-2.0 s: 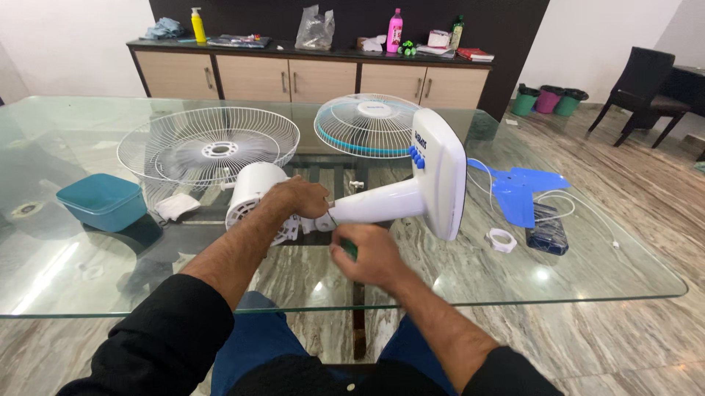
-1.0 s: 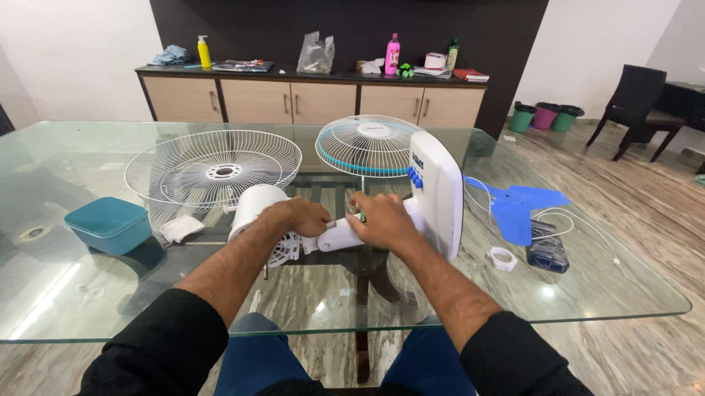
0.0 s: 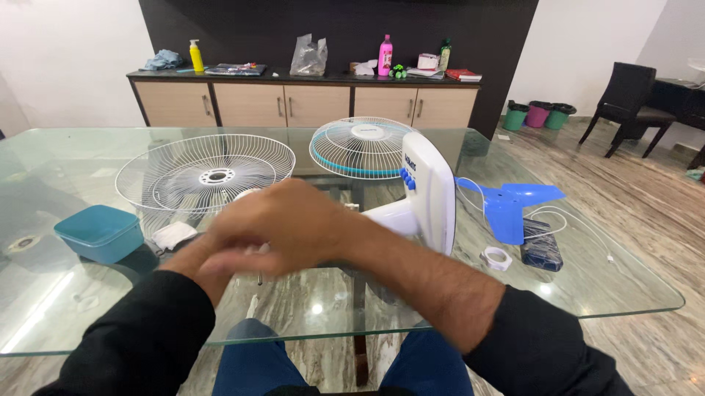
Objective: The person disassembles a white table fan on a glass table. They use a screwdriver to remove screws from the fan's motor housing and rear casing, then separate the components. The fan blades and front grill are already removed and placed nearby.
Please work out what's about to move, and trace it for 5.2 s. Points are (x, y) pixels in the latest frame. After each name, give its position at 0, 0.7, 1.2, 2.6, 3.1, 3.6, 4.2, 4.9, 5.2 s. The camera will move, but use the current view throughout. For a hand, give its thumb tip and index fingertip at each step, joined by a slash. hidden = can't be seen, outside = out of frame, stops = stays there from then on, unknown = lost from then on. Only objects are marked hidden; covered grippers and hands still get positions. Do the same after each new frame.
white fan motor housing: (258, 226) (266, 232) (266, 232) (266, 232) (266, 232) (256, 224) (253, 227) (234, 277) (230, 293)
white fan base with stand: (419, 202) (419, 202) (419, 202) (419, 202) (419, 202) (421, 213) (428, 213) (421, 254) (427, 271)
left hand: (313, 208)/(316, 209) (228, 100)/(240, 103) (408, 156)/(401, 146) unknown
right hand: (222, 268)/(228, 249) (120, 370)/(116, 346) (304, 144)/(303, 137) (435, 88)/(436, 87) (356, 123)/(358, 119) (332, 230)/(342, 221) (333, 243)/(343, 220) (326, 287)/(340, 263) (331, 294)/(346, 272)

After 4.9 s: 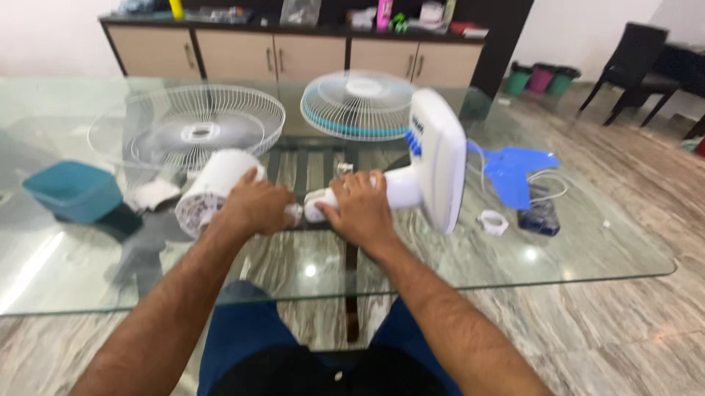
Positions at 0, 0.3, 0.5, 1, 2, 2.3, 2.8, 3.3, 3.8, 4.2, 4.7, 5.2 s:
white fan motor housing: (218, 192) (215, 209) (225, 180) (247, 139) (241, 134) (245, 136) (245, 137) (242, 134) (244, 136) (242, 136) stops
white fan base with stand: (424, 172) (428, 192) (437, 167) (468, 136) (451, 124) (454, 124) (455, 121) (455, 121) (455, 121) (455, 121) (441, 126) (445, 128)
left hand: (294, 221)/(293, 201) (291, 223)/(284, 219) (300, 187)/(291, 184) (320, 158)/(314, 152) (313, 162)/(315, 151) (319, 162)/(320, 154) (313, 163)/(321, 155) (314, 164)/(320, 156) (314, 163)/(320, 156) (310, 163)/(317, 155) (308, 161)/(311, 153) (310, 159)/(310, 153)
right hand: (317, 207)/(333, 183) (323, 215)/(340, 193) (326, 187)/(343, 160) (344, 142)/(360, 125) (338, 156)/(349, 136) (341, 156)/(350, 136) (424, 308)/(362, 285) outside outside outside/(398, 395) (321, 154)/(323, 124) (335, 167)/(335, 133)

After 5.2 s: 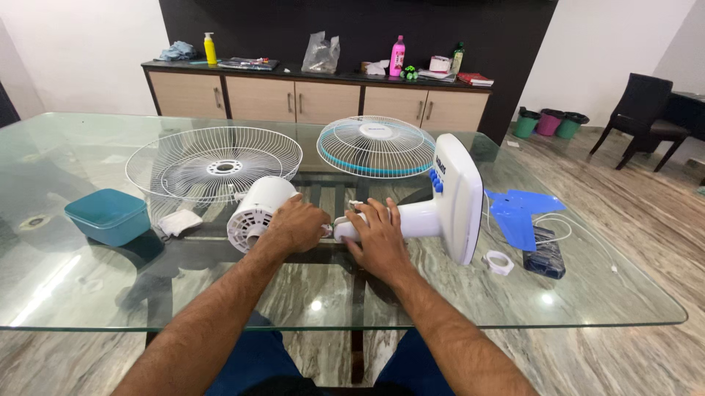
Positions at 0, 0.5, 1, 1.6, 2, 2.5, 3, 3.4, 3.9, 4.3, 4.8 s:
left hand: (323, 233)/(324, 227) (328, 234)/(324, 228) (328, 236)/(330, 227) (325, 233)/(330, 227) (324, 234)/(334, 219) (326, 235)/(336, 216) (321, 235)/(326, 229) (302, 246)/(301, 212) (299, 245)/(301, 211) (298, 246)/(301, 213) (290, 233)/(292, 205)
right hand: (347, 241)/(348, 211) (348, 244)/(347, 213) (350, 242)/(350, 212) (351, 243)/(351, 215) (351, 246)/(351, 217) (349, 244)/(350, 216) (348, 241)/(345, 210) (370, 242)/(365, 207) (374, 224)/(362, 210) (372, 230)/(359, 208) (378, 211)/(381, 183)

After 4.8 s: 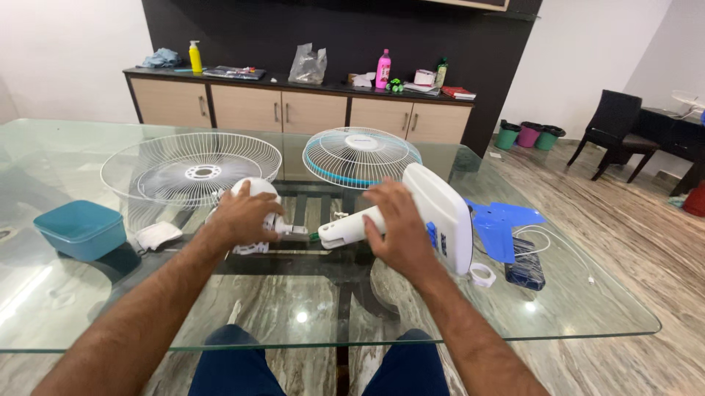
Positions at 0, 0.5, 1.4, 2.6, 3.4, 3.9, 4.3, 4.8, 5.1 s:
white fan motor housing: (249, 213) (232, 206) (238, 208) stops
white fan base with stand: (427, 217) (426, 218) (415, 197) (354, 220) (335, 187) stops
green-handled screwdriver: (312, 236) (312, 236) hidden (392, 198) (333, 244) (329, 248) stops
left hand: (278, 244)/(280, 216) (282, 222)/(276, 210) (308, 235)/(291, 228) (338, 211)/(313, 167) (314, 237)/(286, 193) (317, 240)/(287, 199) (320, 240)/(305, 214) stops
right hand: (366, 221)/(368, 193) (432, 211)/(458, 199) (418, 189)/(436, 184) (389, 206)/(378, 203) (328, 248)/(327, 237) (325, 253)/(325, 241) (328, 256)/(330, 244) stops

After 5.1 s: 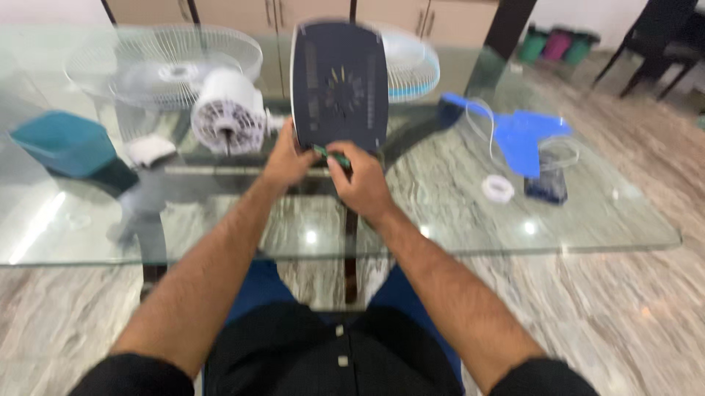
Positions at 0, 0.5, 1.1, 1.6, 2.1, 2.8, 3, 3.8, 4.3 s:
green-handled screwdriver: (334, 156) (338, 153) (337, 150) (328, 151) (332, 151) (324, 149) (321, 148) (320, 148) (327, 151)
right hand: (330, 158)/(332, 147) (329, 151)/(335, 148) (329, 148)/(337, 152) (325, 155)/(331, 152) (330, 157)/(334, 154) (325, 147)/(339, 157) (323, 149)/(331, 147) (326, 153)/(338, 159) (331, 152)/(339, 161)

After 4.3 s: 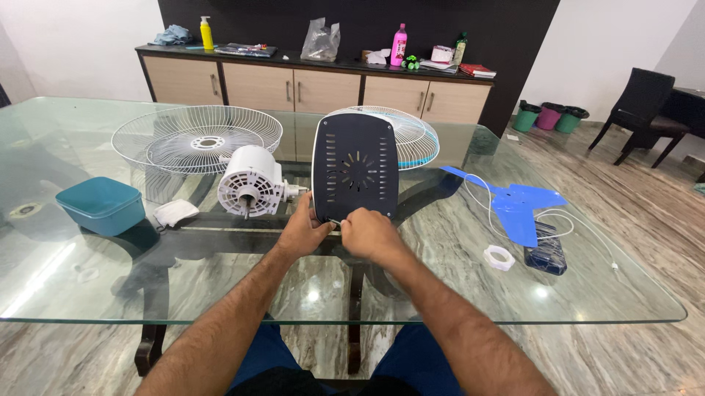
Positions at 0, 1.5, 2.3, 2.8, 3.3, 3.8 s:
white fan base with stand: (356, 171) (357, 172) (337, 172) (334, 171) stops
green-handled screwdriver: (339, 223) (339, 221) (402, 218) (400, 220) (399, 220) (394, 221)
left hand: (331, 224)/(319, 194) (332, 225)/(320, 195) (319, 205)/(298, 195) (322, 208)/(297, 201) (322, 209)/(303, 200) (323, 210)/(306, 198)
right hand: (343, 225)/(350, 233) (343, 219)/(355, 219) (397, 214)/(394, 213) (391, 219)/(391, 218) stops

